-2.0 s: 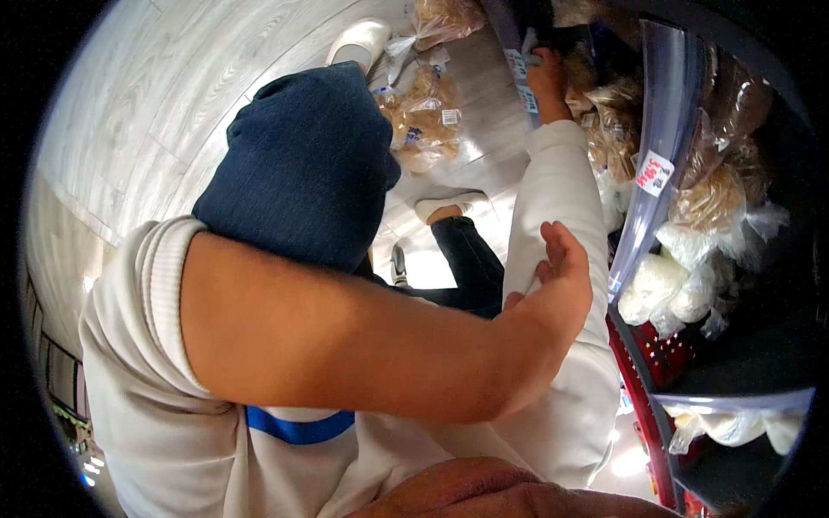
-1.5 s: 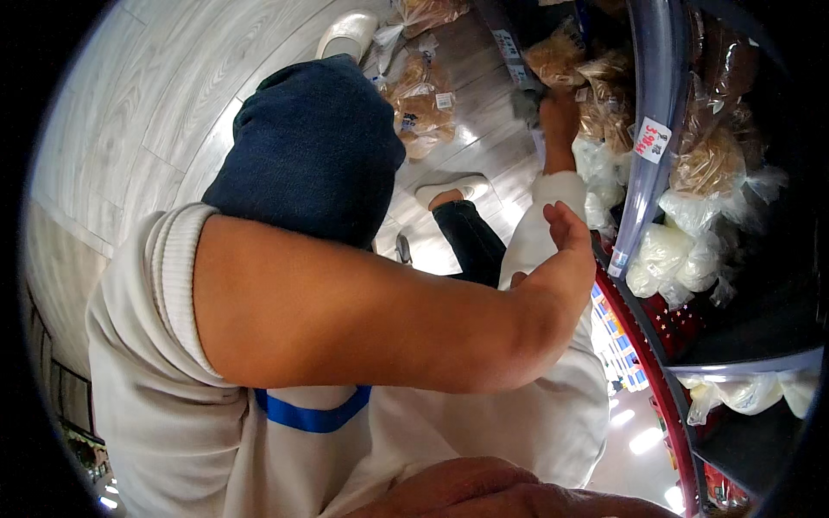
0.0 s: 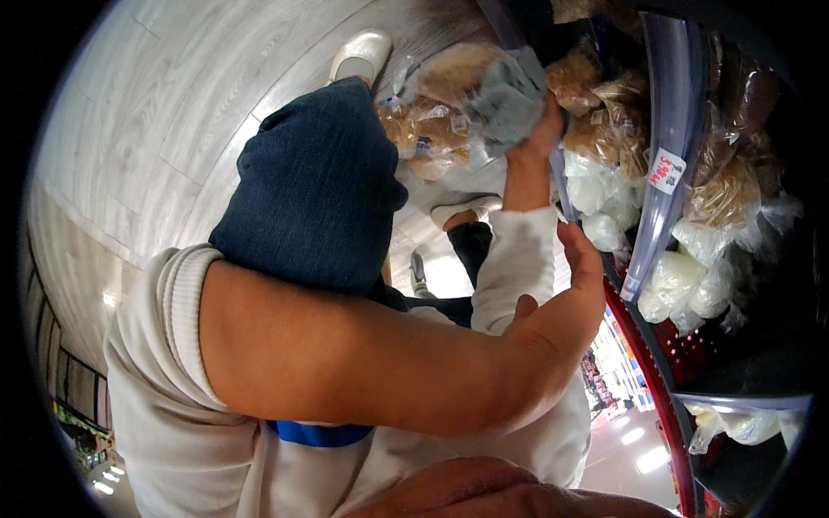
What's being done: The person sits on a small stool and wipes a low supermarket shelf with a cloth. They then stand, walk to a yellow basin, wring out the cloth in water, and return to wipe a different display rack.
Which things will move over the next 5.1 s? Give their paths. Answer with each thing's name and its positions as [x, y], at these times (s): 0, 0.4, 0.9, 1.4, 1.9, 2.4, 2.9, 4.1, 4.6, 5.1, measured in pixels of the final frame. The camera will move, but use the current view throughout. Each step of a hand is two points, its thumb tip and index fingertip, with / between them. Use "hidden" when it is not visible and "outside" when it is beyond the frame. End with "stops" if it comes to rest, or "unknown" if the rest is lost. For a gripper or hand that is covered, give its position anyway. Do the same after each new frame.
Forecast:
grey cloth: [505, 98] [586, 96] [590, 45] [581, 42] [465, 182] [454, 163] [435, 164] [598, 90] [566, 38] [545, 48]
bag of brown sugar: [453, 74] [558, 49] [548, 15] [548, 26] [591, 69] hidden hidden hidden hidden hidden
bag of brown sugar: [440, 124] [440, 124] [440, 124] [440, 124] [440, 124] [440, 124] [430, 113] [568, 78] [598, 32] hidden
left hand: [517, 300]/[545, 269] [542, 279]/[559, 250] [527, 277]/[545, 251] [523, 296]/[544, 266] [511, 301]/[531, 271] [520, 292]/[536, 263] [530, 286]/[544, 258] [523, 298]/[539, 269] unknown
right hand: [545, 90]/[526, 73] [625, 103]/[608, 74] [631, 42]/[618, 31] [619, 53]/[619, 53] [457, 140]/[484, 132] [451, 142]/[444, 136] [430, 140]/[447, 129] [616, 70]/[623, 73] [602, 29]/[622, 33] [583, 42]/[603, 37]

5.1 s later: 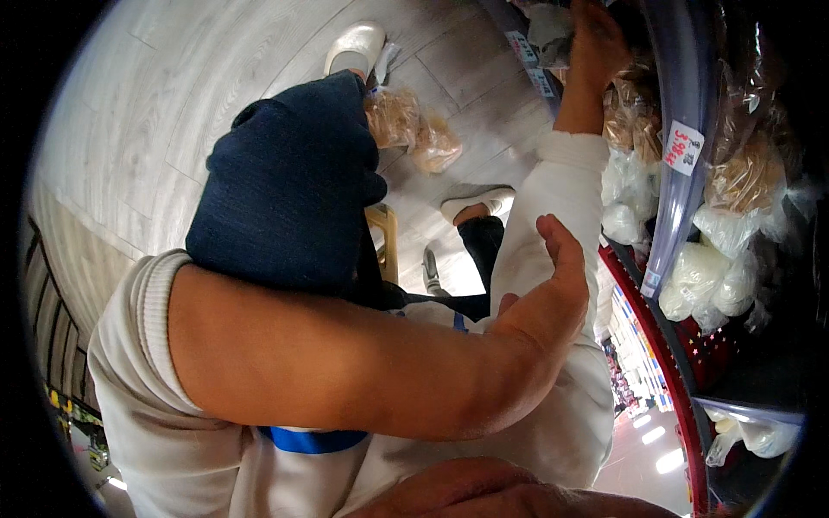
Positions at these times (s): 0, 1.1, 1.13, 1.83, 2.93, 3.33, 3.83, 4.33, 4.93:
grey cloth: [551, 32] hidden hidden [500, 183] [535, 83] [541, 152] [605, 147] [602, 143] [605, 129]
right hand: [590, 25]/[611, 21] [628, 36]/[629, 36] [628, 38]/[629, 38] [571, 175]/[558, 167] [565, 72]/[579, 71] [544, 150]/[554, 139] [639, 129]/[652, 136] [639, 126]/[641, 131] [646, 121]/[631, 105]

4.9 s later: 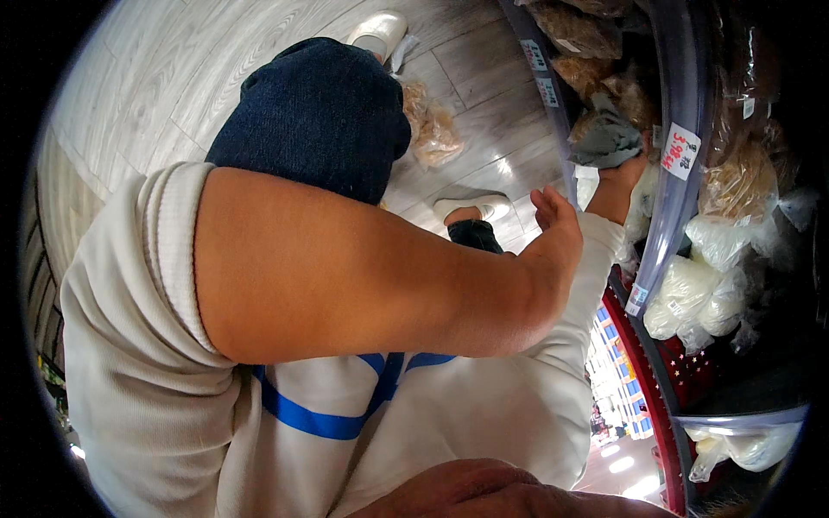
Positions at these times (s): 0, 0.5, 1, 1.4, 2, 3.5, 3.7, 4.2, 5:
grey cloth: [605, 137] [610, 38] [539, 150] [586, 155] [535, 191] [541, 207] [551, 181] [551, 152] [473, 161]
bag of brown sugar: [615, 139] [615, 139] [615, 139] [602, 126] [560, 161] [473, 129] [473, 129] [473, 129] [472, 121]
left hand: [486, 271]/[511, 248] [500, 275]/[509, 246] [496, 288]/[514, 261] [484, 275]/[515, 254] [503, 280]/[528, 247] [494, 262]/[522, 236] [495, 261]/[520, 235] [493, 251]/[515, 233] [487, 255]/[508, 234]
right hand: [645, 130]/[631, 116] [656, 43]/[646, 35] [586, 129]/[580, 124] [614, 131]/[614, 149] [567, 181]/[567, 177] [555, 188]/[558, 184] [569, 171]/[572, 169] [551, 156]/[557, 145] [485, 130]/[495, 130]

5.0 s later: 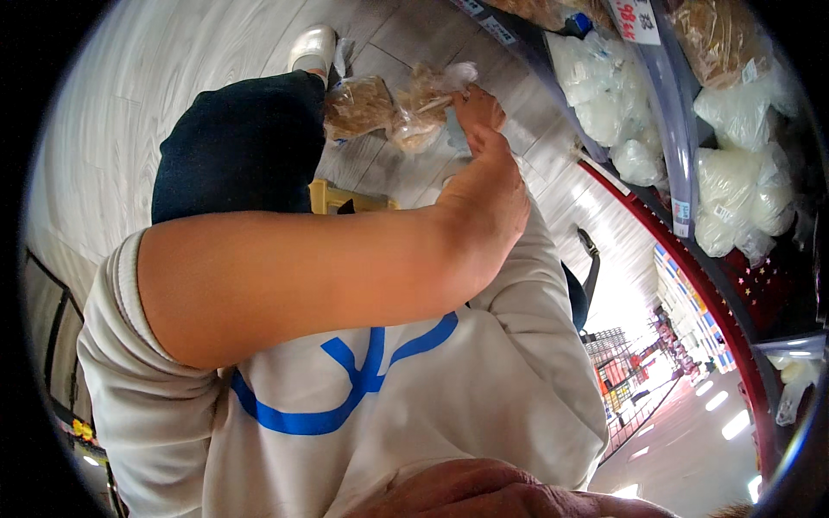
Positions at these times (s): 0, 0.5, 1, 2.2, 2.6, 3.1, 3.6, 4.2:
grey cloth: [457, 129] [525, 128] [579, 71] [416, 154] [460, 131] [585, 46] [400, 112] [369, 108]
bag of brown sugar: [434, 91] [517, 76] [572, 35] [557, 34] stops
small bag of brown sugar: [413, 129] [413, 129] [413, 129] [420, 117] [484, 91] [577, 20] hidden hidden
left hand: [466, 214]/[483, 183] [476, 234]/[489, 198] [460, 240]/[484, 204] [454, 250]/[471, 215] [460, 250]/[480, 217] [443, 247]/[463, 206] [462, 246]/[470, 200] [445, 217]/[463, 161]
right hand: [455, 94]/[468, 90] [562, 90]/[560, 105] [591, 57]/[597, 60] [410, 134]/[437, 124] [498, 119]/[488, 116] [621, 29]/[625, 30] [406, 89]/[425, 68] [361, 126]/[372, 85]

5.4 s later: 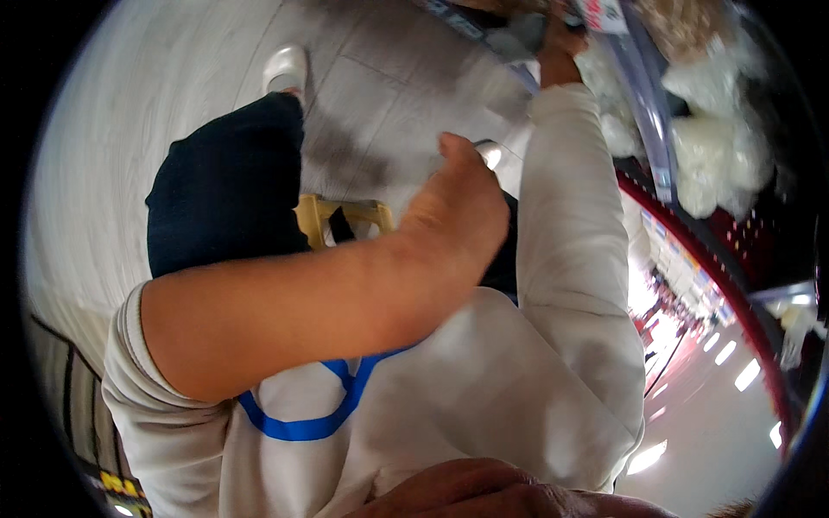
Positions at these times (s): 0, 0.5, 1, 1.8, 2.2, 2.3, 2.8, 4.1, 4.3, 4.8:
grey cloth: [518, 39] [482, 160] [523, 205] [557, 263] [568, 282] [567, 276] [571, 273] [567, 276] [568, 273] [571, 268]
bag of white rock sugar: hidden hidden hidden hidden [603, 144] [598, 140] [589, 135] [601, 85] [618, 115] hidden
left hand: [454, 231]/[469, 201] [458, 172]/[486, 127] [511, 225]/[522, 168] [547, 201]/[552, 176] [603, 147]/[629, 127] [598, 146]/[628, 129] [597, 137]/[594, 112] [610, 92]/[628, 69] [616, 126]/[637, 107] [616, 99]/[627, 82]
right hand: [571, 27]/[587, 29] [530, 123]/[505, 116] [518, 242]/[574, 178] [590, 295]/[614, 283] [568, 315]/[568, 307] [570, 310]/[569, 302] [577, 305]/[578, 289] [576, 313]/[575, 297] [579, 308]/[579, 292] [582, 297]/[580, 280]

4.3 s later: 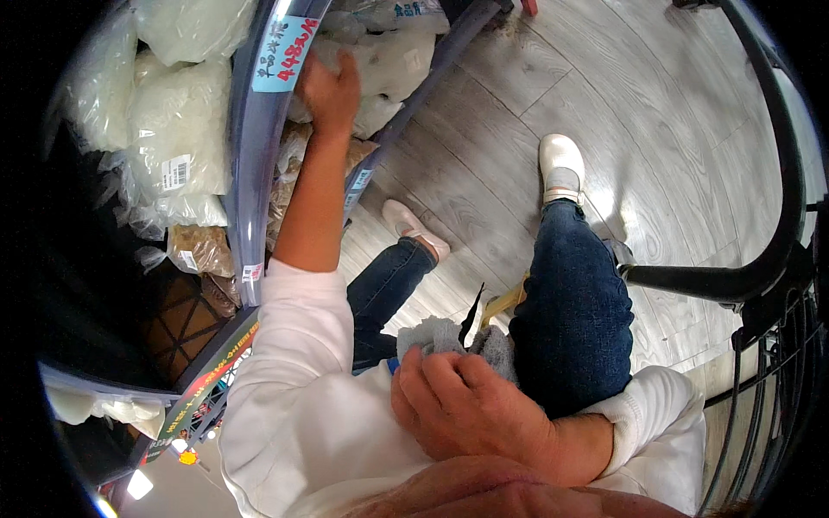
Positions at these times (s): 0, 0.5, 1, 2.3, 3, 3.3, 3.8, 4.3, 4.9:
grey cloth: [451, 341] [471, 317] [455, 320] [451, 313] [460, 300] [433, 217] [468, 88] [489, 16] [480, 162]
left hand: [358, 44]/[310, 32] outside outside unknown
right hand: [426, 409]/[418, 384] [443, 385]/[437, 355] [431, 385]/[426, 353] [423, 378]/[421, 346] [435, 372]/[428, 333] [415, 379]/[389, 329] [448, 376]/[436, 326] [437, 367]/[422, 319] [446, 378]/[428, 331]

